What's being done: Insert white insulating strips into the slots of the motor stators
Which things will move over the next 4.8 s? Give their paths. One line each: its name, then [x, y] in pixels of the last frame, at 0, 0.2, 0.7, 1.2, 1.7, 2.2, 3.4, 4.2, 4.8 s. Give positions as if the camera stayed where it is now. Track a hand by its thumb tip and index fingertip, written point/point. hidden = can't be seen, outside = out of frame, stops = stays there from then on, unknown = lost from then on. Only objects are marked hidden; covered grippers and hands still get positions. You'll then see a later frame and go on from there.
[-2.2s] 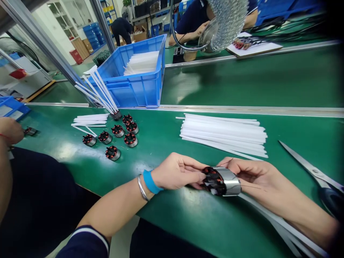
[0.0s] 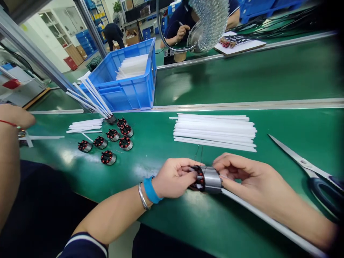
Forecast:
steel motor stator with copper windings: [206, 180] [206, 180] [205, 183] [206, 189] [202, 181] [198, 180] [196, 169] [203, 174] [207, 181]
white insulating strip: [269, 220] [262, 222] [268, 214] [280, 226] [259, 215] [274, 216] hidden hidden hidden
white insulating strip: hidden hidden hidden hidden hidden [215, 145] [316, 196] [256, 207] [254, 214]
left hand: [205, 178]/[207, 168] [200, 182]/[202, 171] [197, 184]/[201, 175] [199, 192]/[205, 179] [197, 180]/[200, 171] [205, 186]/[197, 171] [200, 169]/[202, 162] [208, 171]/[203, 162] [201, 178]/[196, 173]
right hand: [213, 176]/[217, 179] [208, 174]/[215, 183] [208, 175]/[224, 187] [195, 152]/[196, 148] [209, 177]/[202, 174] [194, 147]/[193, 145] [245, 186]/[245, 188] [209, 176]/[214, 172] [205, 178]/[216, 186]

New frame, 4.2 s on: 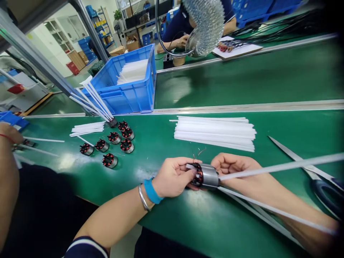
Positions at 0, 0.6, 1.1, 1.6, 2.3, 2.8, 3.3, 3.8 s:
steel motor stator with copper windings: [204, 176] [213, 183] [220, 191] [214, 201] [194, 178] [190, 173] [205, 181] [213, 182]
white insulating strip: [258, 209] [256, 217] [259, 218] [269, 234] hidden hidden hidden hidden
white insulating strip: hidden hidden hidden hidden [197, 150] [308, 216] [275, 221] [251, 216]
left hand: [209, 173]/[204, 164] [202, 181]/[197, 176] [206, 187]/[202, 181] [206, 203]/[219, 188] [204, 183]/[200, 171] [202, 176]/[207, 167] [210, 185]/[210, 169] [198, 181]/[199, 174]
right hand: [210, 178]/[215, 174] [206, 181]/[218, 188] [212, 186]/[228, 192] [193, 147]/[193, 145] [197, 151]/[197, 153] [234, 175]/[235, 181] [215, 178]/[227, 180] [205, 183]/[212, 182]

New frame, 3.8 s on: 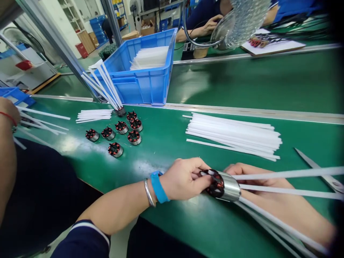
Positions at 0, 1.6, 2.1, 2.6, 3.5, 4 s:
steel motor stator with copper windings: [223, 186] [208, 170] [264, 165] outside stops
steel motor stator with copper windings: [134, 138] [134, 138] [134, 138] [134, 136] [200, 161] [203, 167]
white insulating strip: [271, 229] outside hidden hidden hidden hidden
white insulating strip: [231, 150] [231, 150] [231, 150] [231, 150] [239, 183] [245, 182]
left hand: [211, 183]/[212, 176] [225, 174]/[222, 173] [218, 173]/[210, 160] [141, 144]/[135, 136] [207, 152]/[198, 144] [216, 170]/[206, 157]
right hand: [220, 186]/[226, 186] [228, 197]/[220, 157] unknown

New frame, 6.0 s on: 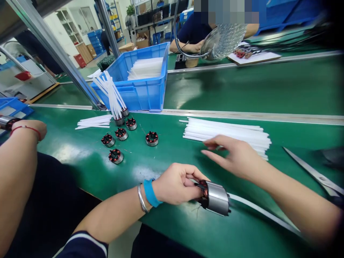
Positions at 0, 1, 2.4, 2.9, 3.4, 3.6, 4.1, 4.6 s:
steel motor stator with copper windings: [214, 198] [210, 177] [217, 187] [212, 187] [208, 187] [208, 187] [205, 177] [210, 175]
white insulating strip: [266, 214] [311, 239] [273, 231] [270, 228] [247, 195] [240, 192] [253, 199] hidden
white insulating strip: hidden [257, 197] [263, 220] [259, 214] [242, 198] [238, 197] [243, 196] hidden
white insulating strip: hidden hidden hidden hidden hidden [226, 151] [218, 161] [278, 214]
white insulating strip: hidden hidden hidden hidden hidden hidden [211, 158] [256, 182]
left hand: [207, 197]/[209, 186] [202, 179]/[210, 168] [208, 188]/[207, 180] [205, 185]/[203, 179] [207, 191]/[207, 177] [205, 189]/[208, 177] [211, 177]/[202, 171] [206, 171]/[206, 166]
right hand: [204, 152]/[202, 148] [234, 184]/[233, 186] [214, 184]/[217, 189] [214, 182]/[232, 194] [203, 149]/[204, 145] [197, 144]/[198, 143] [211, 160]/[209, 159] [228, 178]/[228, 183]

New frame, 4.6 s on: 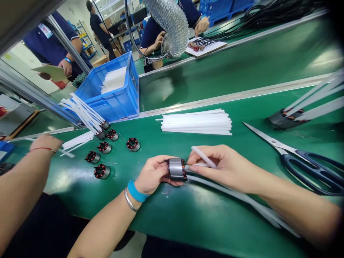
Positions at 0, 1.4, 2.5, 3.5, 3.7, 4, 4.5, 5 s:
steel motor stator with copper windings: [176, 169] [185, 180] [179, 172] [185, 172] [183, 173] [184, 178] [188, 182] [185, 188]
white insulating strip: [231, 188] [220, 205] [241, 199] hidden hidden hidden hidden hidden
white insulating strip: [212, 165] [197, 171] [210, 164] [225, 200] [222, 201] [218, 202] [221, 200] [223, 208]
left hand: [175, 166]/[179, 160] [174, 182]/[178, 175] [175, 168]/[181, 165] [181, 178]/[182, 159] [177, 174]/[181, 165] [179, 181]/[176, 175] [179, 185]/[180, 176] [177, 186]/[181, 179]
right hand: [191, 167]/[195, 171] [181, 175]/[183, 177] [199, 164]/[187, 165] [185, 175]/[192, 167] [184, 177]/[190, 169] [180, 178]/[185, 177] [184, 181]/[193, 184] [186, 176]/[196, 180]

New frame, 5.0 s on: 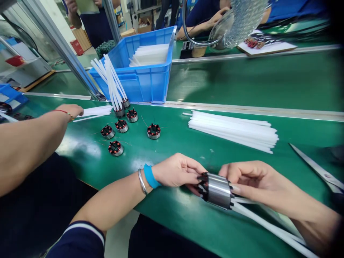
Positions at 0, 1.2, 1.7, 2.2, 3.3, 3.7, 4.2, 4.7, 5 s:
steel motor stator with copper windings: [216, 191] [205, 168] [214, 175] [212, 182] [216, 179] [198, 164] [202, 167] [214, 172] [214, 174]
bunch of white insulating strips: hidden [299, 190] [272, 184] [241, 181] [260, 185] [285, 196] [281, 206] [263, 203] [242, 196]
white insulating strip: hidden [249, 169] [312, 230] [265, 225] [292, 227] hidden hidden hidden hidden
left hand: [207, 186]/[212, 180] [205, 168]/[210, 166] [207, 176]/[218, 164] [207, 179]/[210, 170] [218, 180]/[212, 173] [209, 169]/[195, 145] [209, 171]/[207, 160] [217, 180]/[212, 161] [208, 172]/[213, 162]
right hand: [225, 180]/[230, 186] [255, 169]/[249, 174] [239, 181]/[246, 184] [213, 182]/[217, 177] [232, 172]/[230, 179] [246, 156]/[231, 157] [232, 174]/[228, 179] [226, 171]/[226, 177] [216, 169]/[219, 174]

